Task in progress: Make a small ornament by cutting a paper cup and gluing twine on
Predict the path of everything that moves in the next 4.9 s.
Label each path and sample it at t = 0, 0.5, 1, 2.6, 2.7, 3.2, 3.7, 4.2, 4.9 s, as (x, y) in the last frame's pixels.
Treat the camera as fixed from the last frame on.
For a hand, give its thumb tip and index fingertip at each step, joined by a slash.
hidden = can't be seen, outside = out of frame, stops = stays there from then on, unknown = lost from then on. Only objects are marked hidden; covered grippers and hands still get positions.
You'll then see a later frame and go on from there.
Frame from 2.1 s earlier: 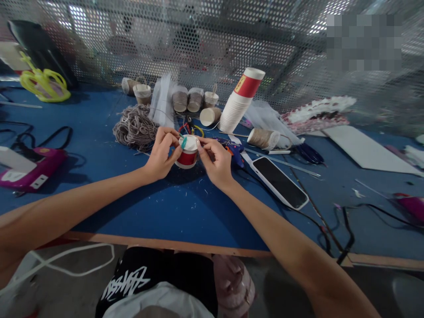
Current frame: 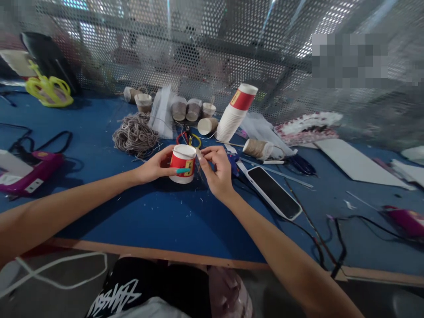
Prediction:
red and white cut paper cup: (183, 164) (182, 166) (181, 163) (179, 161) (178, 160) (179, 154) (173, 148) (180, 157) (180, 163)
strand of jute twine: (198, 155) (199, 156) hidden (193, 184) (192, 184) (193, 176) (185, 163) (197, 151) (197, 153)
left hand: (180, 171)/(186, 150) (182, 172)/(188, 146) (182, 174)/(189, 147) (184, 174)/(188, 144) (183, 172)/(186, 144) (182, 165)/(181, 136) (177, 157)/(171, 132) (175, 156)/(183, 141) (183, 174)/(183, 153)
right hand: (201, 156)/(202, 164) (204, 155)/(203, 161) (194, 176)/(191, 146) (192, 171)/(198, 139) (189, 171)/(194, 145) (195, 166)/(208, 143) (185, 161)/(189, 163) (206, 150)/(202, 166) (205, 151)/(201, 168)

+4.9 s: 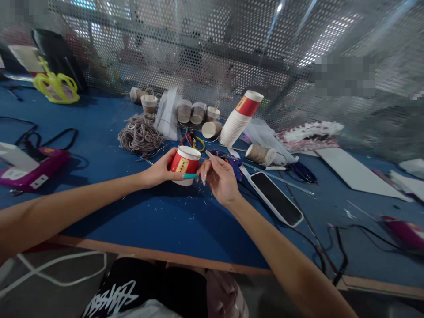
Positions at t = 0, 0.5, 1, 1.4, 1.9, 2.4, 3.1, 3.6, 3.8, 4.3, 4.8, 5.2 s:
red and white cut paper cup: (185, 165) (185, 166) (183, 159) (181, 156) (179, 153) (190, 147) (189, 152) (187, 150) (189, 150) (196, 170) (197, 174) (197, 170)
blue hot glue gun: (234, 163) (234, 163) (234, 163) (234, 163) (234, 163) (230, 161) (240, 145) (239, 147) (238, 147) (234, 147) stops
strand of jute twine: (203, 156) (203, 159) (196, 170) (197, 179) (195, 178) (193, 177) (192, 179) (191, 179) (193, 179) (193, 182) (192, 186) (192, 190)
left hand: (189, 177)/(188, 156) (186, 176)/(190, 156) (190, 178)/(181, 148) (185, 170)/(180, 145) (188, 166)/(177, 145) (199, 161)/(187, 141) (198, 165)/(189, 145) (198, 165)/(190, 144) (197, 166)/(192, 145) (193, 185)/(207, 160) (194, 191)/(206, 165) (194, 190)/(205, 163)
right hand: (212, 155)/(206, 172) (210, 158)/(205, 174) (200, 169)/(197, 180) (207, 174)/(207, 166) (189, 180)/(202, 143) (224, 163)/(248, 165) (230, 151)/(241, 155) (228, 156)/(239, 158) (228, 154)/(238, 157) (222, 153)/(229, 159) (219, 152)/(226, 160) (218, 153)/(227, 164)

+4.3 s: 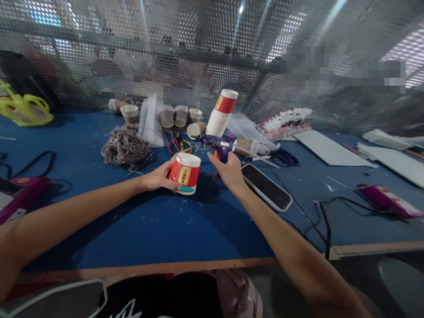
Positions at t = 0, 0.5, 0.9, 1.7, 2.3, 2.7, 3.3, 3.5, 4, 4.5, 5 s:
red and white cut paper cup: (185, 173) (187, 176) (187, 173) (187, 174) (186, 167) (187, 167) (183, 146) (206, 131) (221, 131) (171, 159) (173, 163)
blue hot glue gun: (219, 145) (217, 146) (216, 145) (234, 137) (261, 128) (280, 123) (284, 132) (276, 135) (273, 134) (240, 138) (217, 153)
strand of jute twine: (185, 186) (185, 190) (185, 193) (203, 154) (204, 151) (206, 148) (185, 166) (191, 162) (206, 163) (188, 177) (190, 176)
left hand: (185, 189)/(195, 162) (187, 194)/(195, 167) (187, 193)/(194, 165) (187, 192)/(191, 171) (189, 183)/(189, 166) (190, 182)/(190, 165) (186, 153)/(188, 147) (208, 139)/(208, 134) (223, 145)/(222, 135) (181, 172)/(173, 151) (180, 178)/(175, 153)
right hand: (209, 152)/(216, 157) (205, 152)/(213, 159) (204, 153)/(214, 162) (220, 144)/(229, 147) (241, 133)/(250, 138) (259, 129)/(265, 135) (268, 137)/(277, 140) (261, 139)/(270, 141) (257, 138)/(266, 141) (220, 146)/(234, 150) (206, 160)/(217, 161)

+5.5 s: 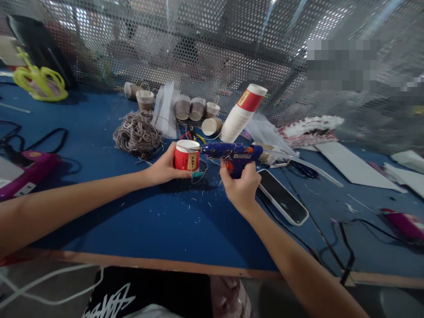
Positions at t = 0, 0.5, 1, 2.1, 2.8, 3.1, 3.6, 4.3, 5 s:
blue hot glue gun: (235, 154) (243, 149) (242, 151) (240, 152) (236, 153) stops
left hand: (194, 175)/(188, 149) (193, 174)/(189, 132) (193, 175)/(190, 132) (192, 170)/(188, 142) (195, 176)/(186, 141) (195, 176)/(186, 142) (195, 175)/(185, 144) stops

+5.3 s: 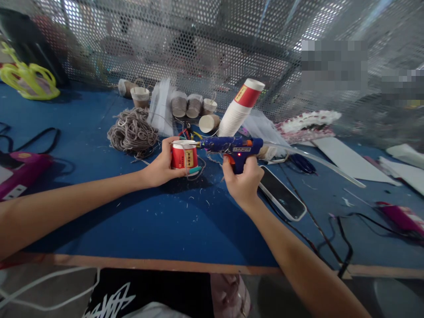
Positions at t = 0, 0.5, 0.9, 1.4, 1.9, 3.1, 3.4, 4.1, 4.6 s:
red and white cut paper cup: (184, 156) (184, 156) (184, 156) (183, 155) (183, 155) (184, 155) (182, 150) (179, 151) (178, 148)
blue hot glue gun: (236, 148) (237, 147) (237, 147) (238, 147) (238, 147) (237, 145) (243, 143) (243, 144) (221, 161)
strand of jute twine: (199, 173) (199, 173) (198, 173) (198, 173) (198, 173) (197, 175) (193, 172) (181, 176) (180, 176)
left hand: (190, 172)/(180, 142) (190, 171)/(179, 142) (190, 170)/(179, 142) (189, 169)/(178, 142) (189, 169)/(177, 142) (189, 171)/(178, 139) (185, 165)/(179, 142) (185, 167)/(180, 142) (190, 164)/(179, 138)
right hand: (226, 157)/(231, 155) (226, 157)/(232, 157) (227, 157)/(232, 155) (228, 156)/(235, 158) (229, 156)/(235, 157) (229, 156)/(236, 157) (228, 150)/(242, 156) (226, 152)/(237, 153) (212, 157)/(224, 161)

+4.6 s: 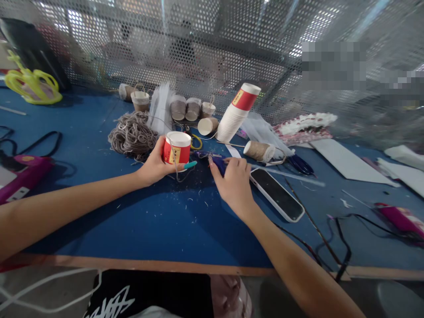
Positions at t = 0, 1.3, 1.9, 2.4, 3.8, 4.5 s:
red and white cut paper cup: (177, 150) (178, 151) (179, 151) (180, 153) (183, 158) (184, 162)
strand of jute twine: (179, 178) (190, 159) (195, 155) (197, 155) (201, 154) (202, 170)
left hand: (188, 166)/(178, 141) (185, 164)/(172, 141) (185, 166)/(173, 143) (186, 168)/(175, 147) (188, 175)/(182, 148) (189, 178)/(185, 155)
right hand: (210, 159)/(222, 163) (192, 162)/(197, 179) (198, 156)/(199, 174) (200, 155)/(200, 173) (204, 153)/(205, 170) (212, 162)/(211, 139)

